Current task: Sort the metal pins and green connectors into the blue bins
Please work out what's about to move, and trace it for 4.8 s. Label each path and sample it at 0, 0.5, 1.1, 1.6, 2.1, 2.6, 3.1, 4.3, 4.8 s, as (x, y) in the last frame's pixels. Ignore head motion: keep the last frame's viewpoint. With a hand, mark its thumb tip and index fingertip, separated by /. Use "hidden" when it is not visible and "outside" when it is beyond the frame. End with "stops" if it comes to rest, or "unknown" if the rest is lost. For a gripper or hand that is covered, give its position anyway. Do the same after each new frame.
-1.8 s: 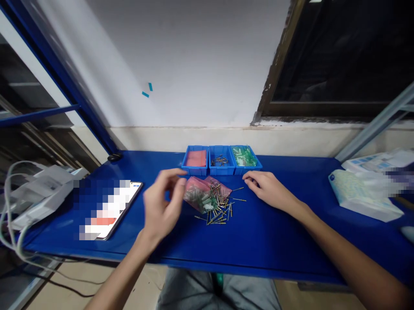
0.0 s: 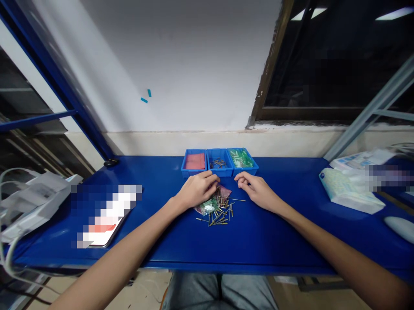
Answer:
metal pin: (235, 182) (221, 177) (223, 183) (224, 182) (224, 182) (221, 179) (222, 160) hidden hidden
metal pin: (239, 200) (239, 200) (239, 200) (239, 200) (239, 200) (239, 200) (239, 200) (237, 200) (233, 191)
left hand: (217, 184)/(219, 184) (221, 184)/(220, 184) (221, 183)/(227, 178) (220, 184)/(221, 186) (222, 185)/(225, 183) (220, 180)/(220, 180) (203, 167)/(206, 160) (212, 181)/(216, 180) (212, 181)/(216, 180)
right hand: (240, 182)/(236, 182) (226, 177)/(227, 179) (227, 185)/(230, 191) (227, 181)/(227, 186) (227, 183)/(227, 187) (224, 182)/(221, 181) (226, 160)/(223, 160) (238, 195)/(240, 201) (238, 187)/(237, 193)

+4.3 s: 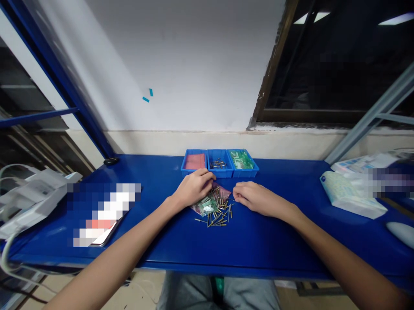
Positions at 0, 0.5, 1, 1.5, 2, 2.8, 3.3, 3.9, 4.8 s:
metal pin: (236, 201) (232, 192) (229, 188) (223, 186) (225, 184) (225, 187) (223, 184) stops
left hand: (211, 182)/(215, 180) (211, 182)/(215, 181) (212, 182)/(216, 182) (217, 186)/(218, 183) (220, 187)/(219, 186) (219, 187)/(222, 184) (219, 186)/(220, 185) (222, 186)/(223, 186) (218, 183)/(223, 180)
right hand: (238, 196)/(239, 203) (237, 188)/(237, 195) (232, 187)/(228, 190) (229, 185)/(227, 185) (229, 183)/(228, 184) (230, 190)/(228, 195) (227, 185)/(227, 191) (225, 185)/(226, 189) (227, 184)/(224, 186)

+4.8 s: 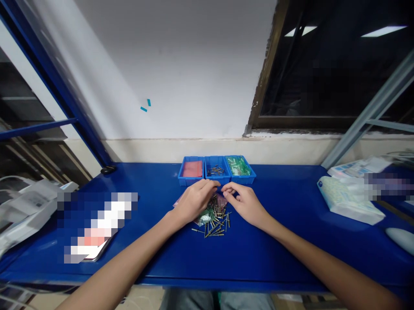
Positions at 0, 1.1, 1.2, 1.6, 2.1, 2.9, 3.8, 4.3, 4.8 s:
metal pin: (220, 189) (221, 190) (222, 191) (220, 189) (223, 174) hidden hidden hidden hidden
clear bag of green connectors: (206, 216) (206, 216) (206, 216) (206, 216) (206, 216) (206, 216) (210, 199) (214, 197) (222, 189)
left hand: (215, 190)/(220, 187) (218, 192)/(221, 192) (219, 193)/(222, 194) (218, 190)/(220, 186) (202, 179)/(206, 177) (207, 200)/(205, 200) (212, 191)/(211, 185) (219, 189)/(213, 189) (215, 200)/(223, 177)
right hand: (224, 192)/(221, 193) (225, 191)/(221, 191) (224, 192)/(220, 191) (225, 189)/(224, 191) (228, 177)/(224, 178) (224, 197)/(223, 201) (224, 197)/(218, 187) (224, 198)/(221, 199) (226, 189)/(230, 195)

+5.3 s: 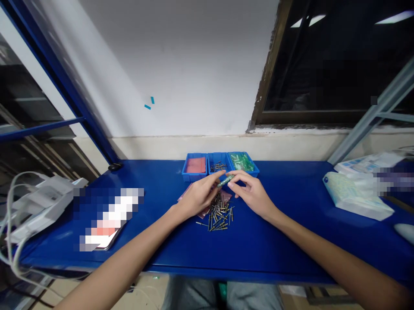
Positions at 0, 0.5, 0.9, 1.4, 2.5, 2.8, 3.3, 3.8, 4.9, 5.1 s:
clear bag of green connectors: (225, 181) (224, 178) (242, 162) (245, 160) (239, 162) stops
pink bag of small parts: (202, 213) (202, 213) (202, 213) (202, 213) (202, 213) (197, 201) (195, 202) (195, 199) (220, 183) (222, 177)
left hand: (218, 187)/(225, 171) (221, 183)/(219, 170) (234, 167)/(237, 158) (242, 166)/(238, 160) (211, 187)/(215, 186) (200, 197)/(206, 187) (196, 201)/(198, 192) (198, 197)/(206, 187) (218, 169)/(218, 175) (206, 158)/(218, 172)
right hand: (228, 184)/(229, 187) (231, 179)/(232, 179) (248, 164)/(247, 156) (247, 166)/(245, 167) (225, 191)/(219, 189) (224, 194)/(217, 191) (217, 213)/(207, 200) (217, 211)/(210, 201) (232, 183)/(227, 182) (230, 179)/(229, 180)

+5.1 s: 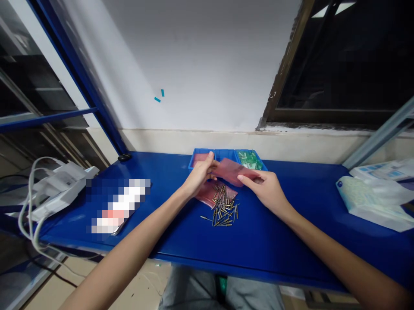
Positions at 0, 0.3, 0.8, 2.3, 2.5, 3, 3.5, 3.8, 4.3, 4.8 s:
pink bag of small parts: (233, 173) (239, 172) (234, 179) (237, 176) (238, 175) (236, 177) (236, 176) (239, 167) (231, 168) (208, 152)
left hand: (215, 154)/(226, 168) (228, 169)/(225, 175) (225, 168)/(224, 169) (231, 174)/(229, 165) (217, 165)/(215, 163) (213, 167)/(207, 168) (217, 170)/(218, 157) (240, 192)/(243, 170) (227, 179)/(233, 158) (197, 158)/(200, 149)
right hand: (239, 177)/(237, 177) (242, 173)/(239, 173) (238, 177)/(233, 171) (245, 172)/(242, 168) (244, 173)/(243, 169) (242, 174)/(240, 171) (242, 174)/(240, 168) (244, 174)/(248, 154) (240, 177)/(244, 150) (214, 149)/(211, 143)

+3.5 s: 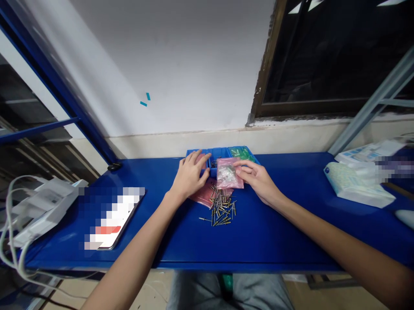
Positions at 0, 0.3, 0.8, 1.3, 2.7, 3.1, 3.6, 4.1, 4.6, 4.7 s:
pink bag of small parts: (230, 174) (231, 165) (221, 167) (200, 152) (199, 157) stops
left hand: (211, 169)/(211, 157) (235, 190)/(236, 167) (222, 178)/(225, 157) (190, 159)/(192, 151) (211, 168)/(214, 166) (211, 167)/(214, 169) (209, 169)/(212, 168) (218, 189)/(223, 188) (218, 183)/(218, 185) (219, 183)/(217, 185)
right hand: (236, 171)/(233, 166) (237, 171)/(239, 151) (233, 175)/(235, 148) (206, 150)/(203, 144) (243, 167)/(238, 165) (241, 170)/(235, 166) (232, 179)/(225, 177) (229, 186)/(223, 184) stops

